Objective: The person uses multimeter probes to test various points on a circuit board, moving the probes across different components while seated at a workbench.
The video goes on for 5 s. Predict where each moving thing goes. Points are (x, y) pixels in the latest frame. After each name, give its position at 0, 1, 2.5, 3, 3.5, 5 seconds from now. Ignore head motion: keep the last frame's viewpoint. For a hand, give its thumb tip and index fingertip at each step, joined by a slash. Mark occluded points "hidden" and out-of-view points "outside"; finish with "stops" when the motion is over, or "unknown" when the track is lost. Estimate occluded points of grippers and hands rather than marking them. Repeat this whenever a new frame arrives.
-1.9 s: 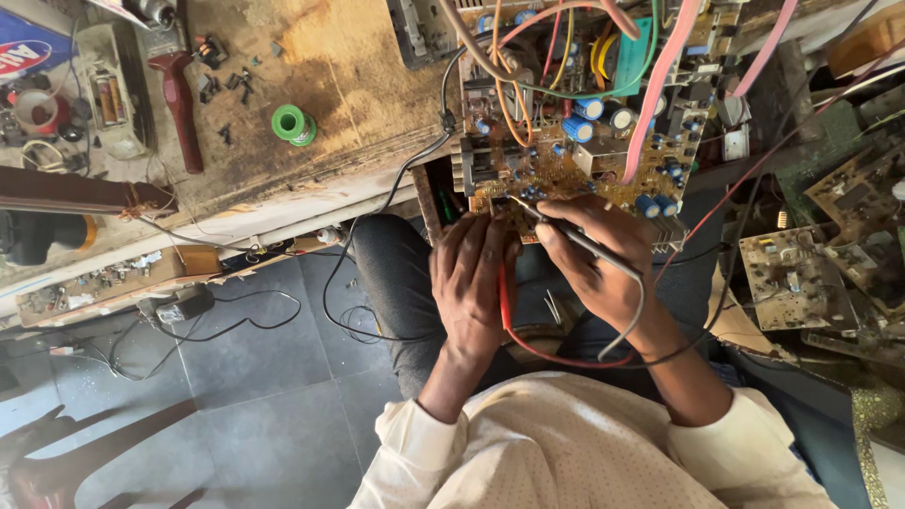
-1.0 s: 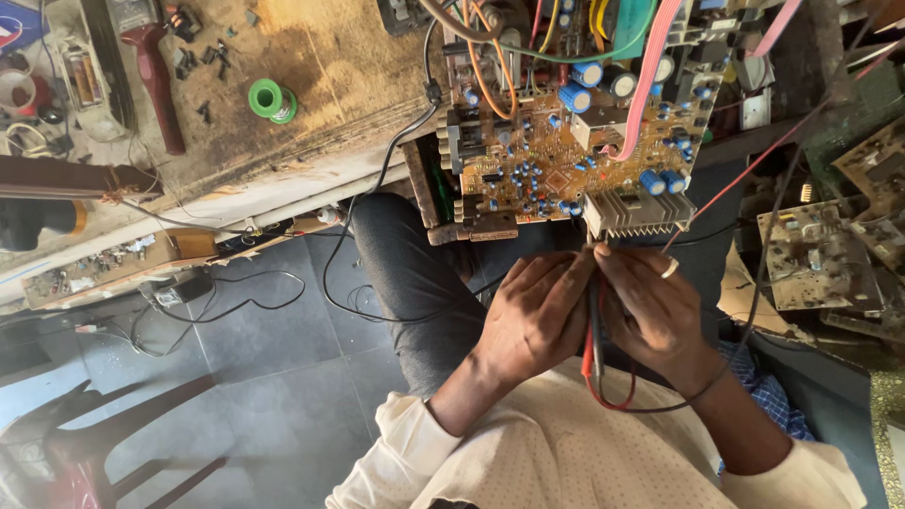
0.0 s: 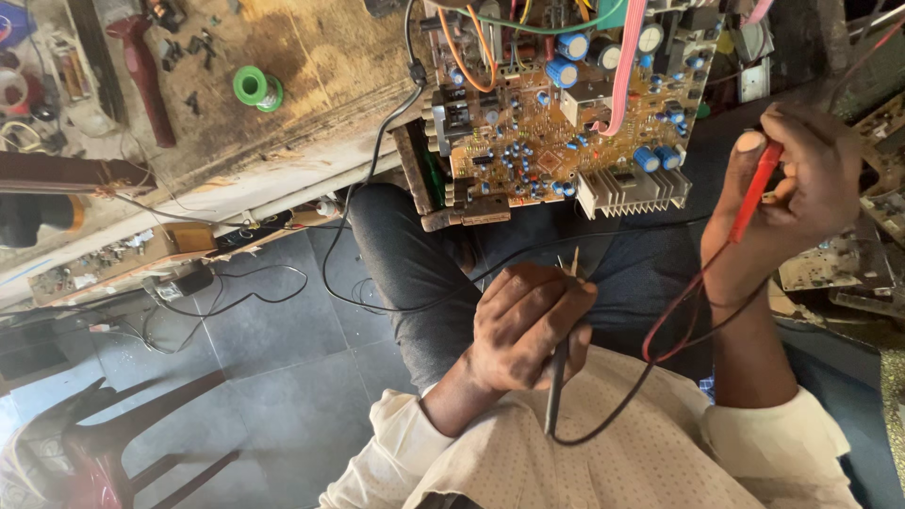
red multimeter probe: (756, 188) (743, 176) (576, 273) (580, 265) (570, 272) (585, 220)
black multimeter probe: (560, 356) (513, 326) (509, 291) stops
left hand: (581, 313)/(587, 292) (533, 294)/(534, 266) (523, 258)/(514, 223) stops
right hand: (747, 139)/(761, 120) (746, 128)/(757, 100) (555, 235)/(535, 218) (548, 232)/(537, 220) (548, 236)/(531, 220) (546, 209)/(536, 198)

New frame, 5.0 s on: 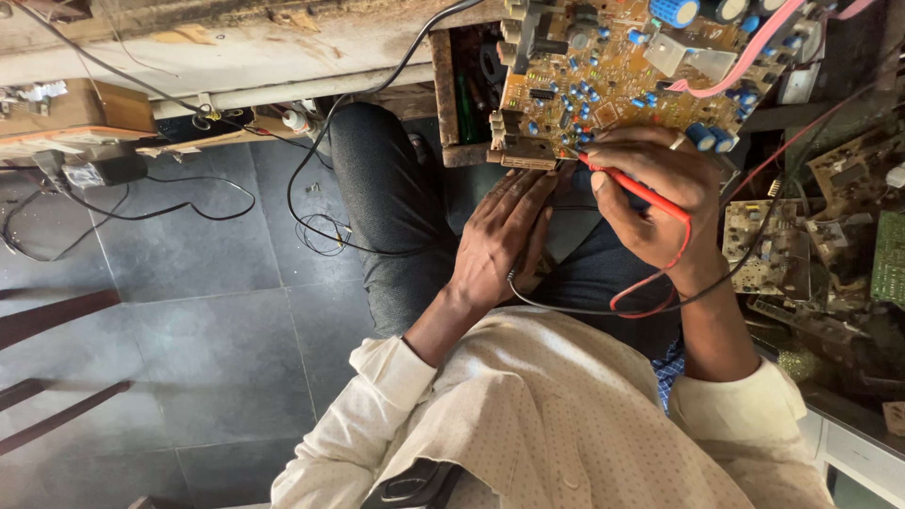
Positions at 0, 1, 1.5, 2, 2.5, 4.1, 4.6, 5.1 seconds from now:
red multimeter probe: (636, 188) (632, 183) (653, 175) (643, 176) (628, 176) hidden (654, 160) (648, 173)
black multimeter probe: (523, 249) (519, 250) (530, 242) (522, 245) (516, 243) hidden (554, 231) (548, 242)
left hand: (545, 215)/(549, 174) (539, 222)/(550, 174) (545, 214)/(567, 175) (545, 210)/(559, 175) (528, 216)/(542, 173) (572, 187)/(578, 149) (557, 228)/(573, 165) (554, 246)/(568, 179)
right hand: (595, 169)/(590, 154) (589, 168)/(589, 153) (616, 165)/(618, 149) (607, 168)/(609, 151) (585, 166)/(588, 147) unknown

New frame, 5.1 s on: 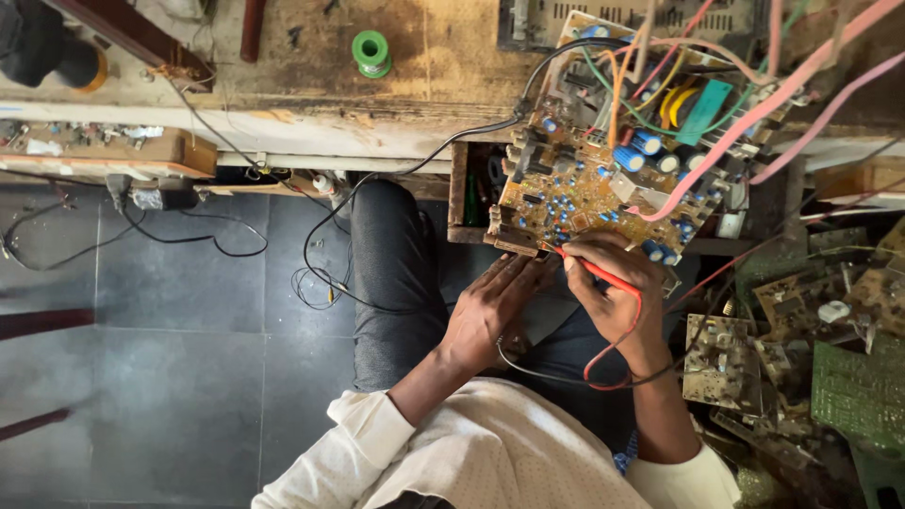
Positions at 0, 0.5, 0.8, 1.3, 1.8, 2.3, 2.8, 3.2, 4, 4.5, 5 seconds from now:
left hand: (520, 322)/(538, 266) (530, 293)/(544, 266) (529, 296)/(542, 268) (531, 295)/(542, 268) (533, 295)/(546, 268) stops
right hand: (569, 260)/(569, 246) (583, 264)/(589, 249) (580, 270)/(586, 256) (577, 271)/(584, 257) (577, 272)/(583, 258) (578, 268)/(581, 257) stops

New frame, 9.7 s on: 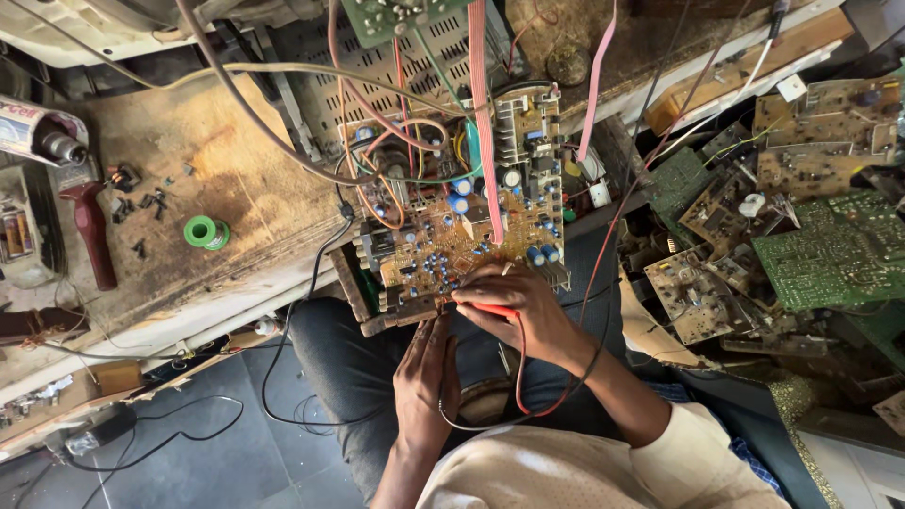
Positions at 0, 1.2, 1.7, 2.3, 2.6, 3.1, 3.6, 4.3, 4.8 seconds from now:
red multimeter probe: (486, 307) (488, 348) (488, 346) (485, 350) (495, 345) (502, 343) (510, 341) stops
black multimeter probe: (443, 376) (423, 381) (427, 375) (430, 349) (437, 348) (447, 346) (458, 344) (454, 326) (451, 330)
left hand: (448, 345)/(444, 316) (442, 344)/(436, 314) (443, 348)/(442, 314) (442, 325)/(438, 301) (453, 351)/(454, 339) (613, 384)/(623, 371) (464, 325)/(464, 300) (464, 312)/(466, 293) (463, 309)/(465, 297)
right hand: (461, 315)/(455, 296) (463, 338)/(455, 325) (463, 338)/(455, 326) (466, 342)/(450, 330) (493, 354)/(476, 332) (592, 348)/(584, 325) (489, 331)/(478, 321) (491, 328)/(476, 317) (493, 326)/(474, 314)

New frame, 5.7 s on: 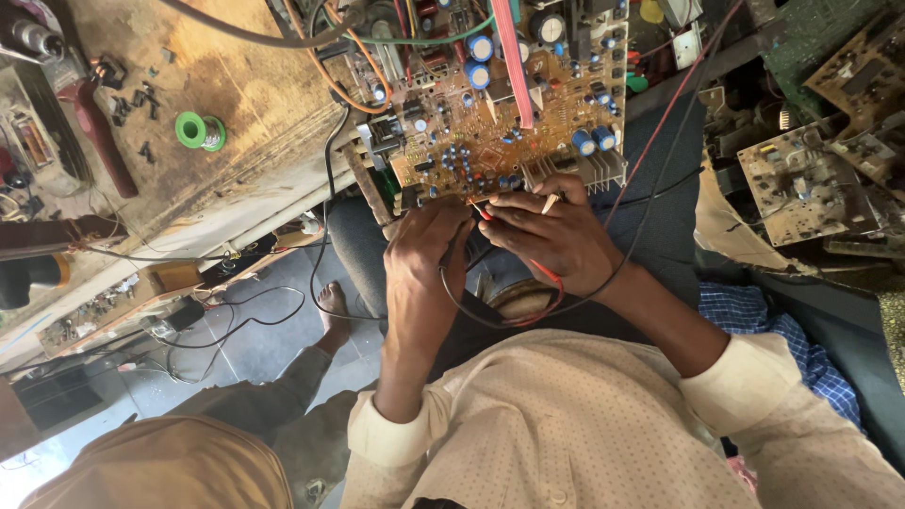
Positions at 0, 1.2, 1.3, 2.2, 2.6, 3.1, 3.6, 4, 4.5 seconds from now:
red multimeter probe: (523, 250) (529, 246) (527, 249) (528, 249) (529, 250) (530, 253) (545, 254) (538, 254) (525, 234)
black multimeter probe: (450, 250) (462, 247) (461, 249) (463, 248) (464, 248) (464, 254) (461, 272) (461, 294) (459, 297)
left hand: (464, 227)/(463, 209) (473, 227)/(475, 202) (472, 227)/(474, 201) (468, 235)/(480, 203) (469, 235)/(480, 202) (470, 236)/(476, 212) (480, 246)/(471, 222) (475, 259)/(465, 235) (475, 258)/(465, 237)
right hand: (504, 241)/(484, 231) (520, 248)/(492, 224) (519, 247)/(490, 224) (517, 246)/(489, 226) (518, 244)/(490, 224) (515, 248)/(490, 235) (507, 244)/(496, 231) (499, 239)/(486, 224) (484, 231)/(479, 215)

